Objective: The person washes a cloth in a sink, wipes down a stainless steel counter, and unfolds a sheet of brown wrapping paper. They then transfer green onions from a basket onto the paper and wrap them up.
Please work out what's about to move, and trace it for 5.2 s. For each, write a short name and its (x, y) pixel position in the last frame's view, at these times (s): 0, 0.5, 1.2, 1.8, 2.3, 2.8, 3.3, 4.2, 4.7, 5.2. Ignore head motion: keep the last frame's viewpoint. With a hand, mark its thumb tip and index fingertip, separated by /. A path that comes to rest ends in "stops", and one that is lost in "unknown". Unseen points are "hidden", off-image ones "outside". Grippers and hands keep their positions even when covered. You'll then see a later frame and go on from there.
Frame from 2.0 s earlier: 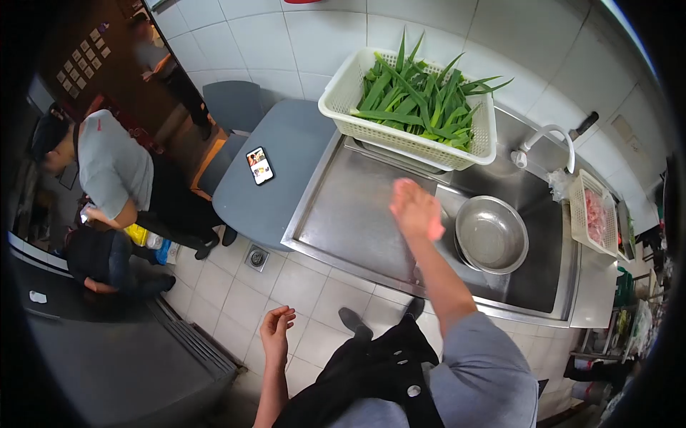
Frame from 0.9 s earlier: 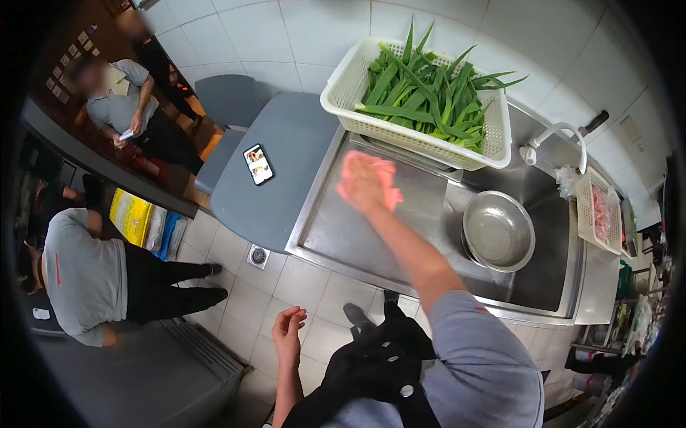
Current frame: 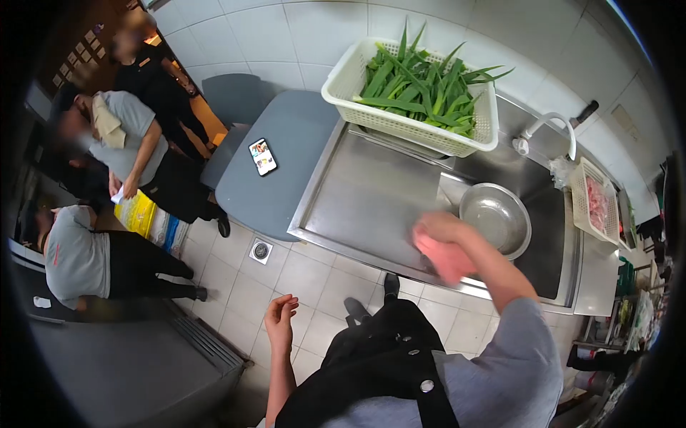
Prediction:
pink cloth: (444, 255) (398, 169) (454, 279) (425, 277) (554, 293) (539, 182) (548, 171) (538, 190) (555, 167) (535, 192)
left hand: (288, 303)/(291, 297) (317, 298)/(320, 293) (362, 274)/(368, 269) (471, 239)/(473, 235) (534, 158)/(525, 148) (530, 142)/(518, 143) (527, 140)/(520, 146) (533, 172)/(532, 182) (552, 172)/(552, 177) (553, 168)/(553, 166)
right hand: (420, 235)/(423, 235) (386, 174)/(391, 159) (455, 290)/(452, 283) (430, 279)/(427, 265) (557, 292)/(553, 282) (549, 174)/(546, 175) (553, 157)/(550, 159) (547, 176)/(547, 182) (556, 161)/(553, 159) (541, 194)/(540, 183)

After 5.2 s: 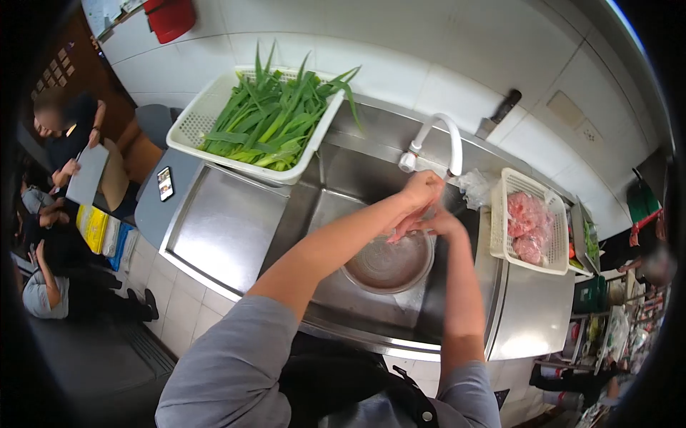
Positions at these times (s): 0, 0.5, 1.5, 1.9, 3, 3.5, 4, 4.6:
pink cloth: (411, 219) (416, 210) (426, 208) (433, 201) (339, 250) (253, 215) (181, 180) (170, 185)
left hand: (440, 188)/(442, 184) (401, 213)/(390, 190) (421, 182)/(437, 205) (432, 176)/(433, 180) (379, 285)/(365, 278) (234, 232)/(227, 245) (174, 138)/(179, 145) (161, 145)/(167, 144)
right hand: (417, 221)/(425, 206) (426, 198)/(421, 198) (438, 194)/(438, 193) (453, 192)/(445, 190) (376, 179)/(392, 184) (419, 158)/(403, 161) (304, 145)/(307, 140) (314, 194)/(321, 179)

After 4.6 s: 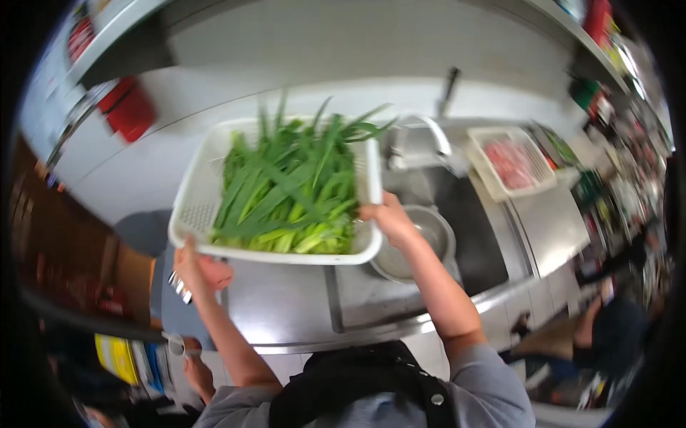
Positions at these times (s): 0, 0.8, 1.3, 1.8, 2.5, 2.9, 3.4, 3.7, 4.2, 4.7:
pink cloth: (214, 274) (463, 296) (502, 204) (409, 312) (293, 316) (272, 305) (281, 266) (279, 259) (349, 269) (404, 274)
large white basket of green onions: (279, 190) (535, 244) (549, 170) (527, 154) stops
small white basket of trimmed stalks: hidden (271, 202) (271, 202) (271, 202) (271, 202) (265, 202) (332, 202) (432, 240) (518, 269) (531, 281)
empty steel pan: hidden (273, 236) (273, 236) (273, 236) (273, 236) (273, 236) (261, 212) (278, 213) (380, 215) (419, 239)
left hand: (190, 238)/(192, 236) (486, 271)/(477, 274) (519, 170)/(510, 172) (409, 274)/(407, 272) (274, 283)/(277, 283) (258, 274)/(262, 276) (262, 231)/(267, 240) (255, 237)/(255, 241) (366, 228)/(360, 229) (398, 252)/(392, 257)
right hand: (364, 215)/(359, 203) (584, 277)/(580, 261) (595, 213)/(592, 208) (546, 191)/(551, 190) (342, 232)/(342, 225) (295, 209)/(300, 207) (399, 230)/(394, 217) (473, 288)/(471, 274) (537, 314)/(534, 307) (548, 326)/(545, 319)

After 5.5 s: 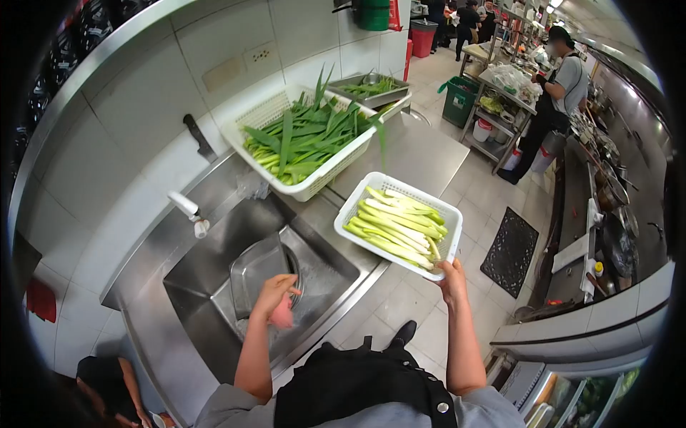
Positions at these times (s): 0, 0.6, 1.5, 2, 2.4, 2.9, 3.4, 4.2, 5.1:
pink cloth: (281, 312) (395, 249) (436, 185) (443, 167) (455, 137) (464, 97) (481, 95) (468, 80) (448, 60)
small white basket of trimmed stalks: (399, 225) (418, 186) (414, 138) (417, 133) (417, 133) (417, 133) (417, 133) (417, 133) hidden
steel pan of green onion leaves: (369, 89) (369, 89) (369, 89) (369, 89) (371, 92) (410, 74) (453, 79) (461, 70) (444, 53)
bunch of green onion leaves: hidden hidden hidden hidden hidden hidden hidden (460, 61) (443, 53)
left hand: (293, 275)/(295, 277) (388, 217)/(377, 211) (422, 164)/(410, 164) (436, 158)/(428, 162) (442, 125)/(435, 127) (450, 87)/(437, 84) (468, 86)/(469, 88) (461, 71)/(461, 75) (443, 54)/(443, 57)
right hand: (440, 262)/(441, 254) (467, 198)/(467, 190) (453, 126)/(448, 126) (416, 83)/(411, 91) (404, 83)/(402, 89) (449, 78)/(444, 81) (489, 74)/(488, 73) (467, 57)/(464, 57) (451, 53)/(448, 47)

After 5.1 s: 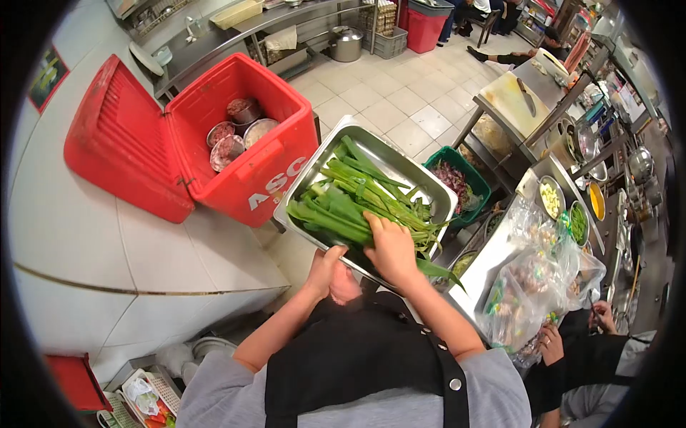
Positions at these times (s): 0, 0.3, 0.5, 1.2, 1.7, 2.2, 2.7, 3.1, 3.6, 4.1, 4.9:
pink cloth: (344, 284) (366, 242) (377, 215) (372, 115) (371, 103) (389, 75) (414, 36) (419, 36) (448, 31) (496, 38) (434, 40)
steel pan of green onion leaves: (367, 205) (393, 187) (400, 159) (408, 91) (395, 85) (400, 59) (447, 47) (505, 69) (527, 89) (531, 76) (533, 82)
bunch of green onion leaves: (354, 219) (421, 131) (436, 102) (413, 86) hidden hidden hidden hidden hidden hidden hidden
left hand: (340, 248)/(346, 244) (364, 205)/(367, 207) (377, 178)/(380, 184) (380, 91)/(384, 100) (375, 79)/(377, 89) (386, 55)/(389, 65) (428, 32)/(425, 39) (434, 38)/(433, 41) (454, 32)/(453, 31) (499, 36)/(501, 40) (439, 39)/(441, 43)
right hand: (370, 248)/(370, 214) (433, 156)/(428, 147) (446, 123)/(441, 116) (456, 88)/(468, 89) (468, 160)/(466, 160) (423, 68)/(415, 79) (452, 60)/(448, 63) (504, 65)/(501, 69) (536, 87)/(534, 90) (517, 57)/(517, 61) (431, 39)/(430, 46)

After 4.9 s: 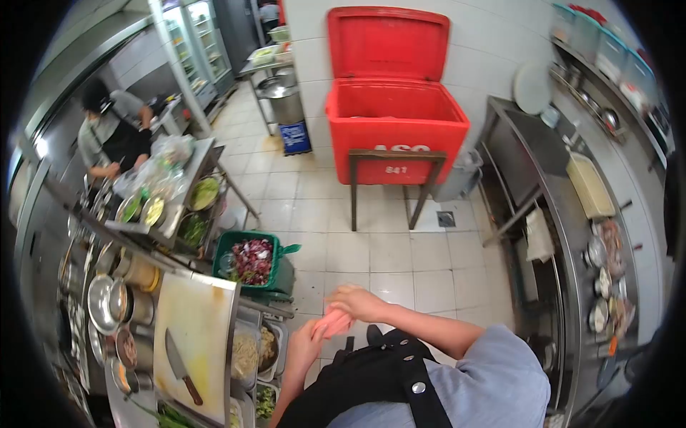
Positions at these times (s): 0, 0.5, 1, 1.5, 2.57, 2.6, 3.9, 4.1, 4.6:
pink cloth: (333, 322) (432, 334) (476, 410) (456, 380) (232, 304) (232, 316) hidden hidden hidden
left hand: (326, 330)/(319, 327) (395, 299)/(394, 296) (493, 364)/(493, 372) (438, 383)/(433, 374) (225, 352)/(213, 348) (224, 364)/(212, 360) unknown
right hand: (332, 306)/(329, 300) (406, 337)/(413, 327) outside (454, 395)/(450, 392) (255, 253)/(247, 234) (251, 260)/(241, 242) unknown

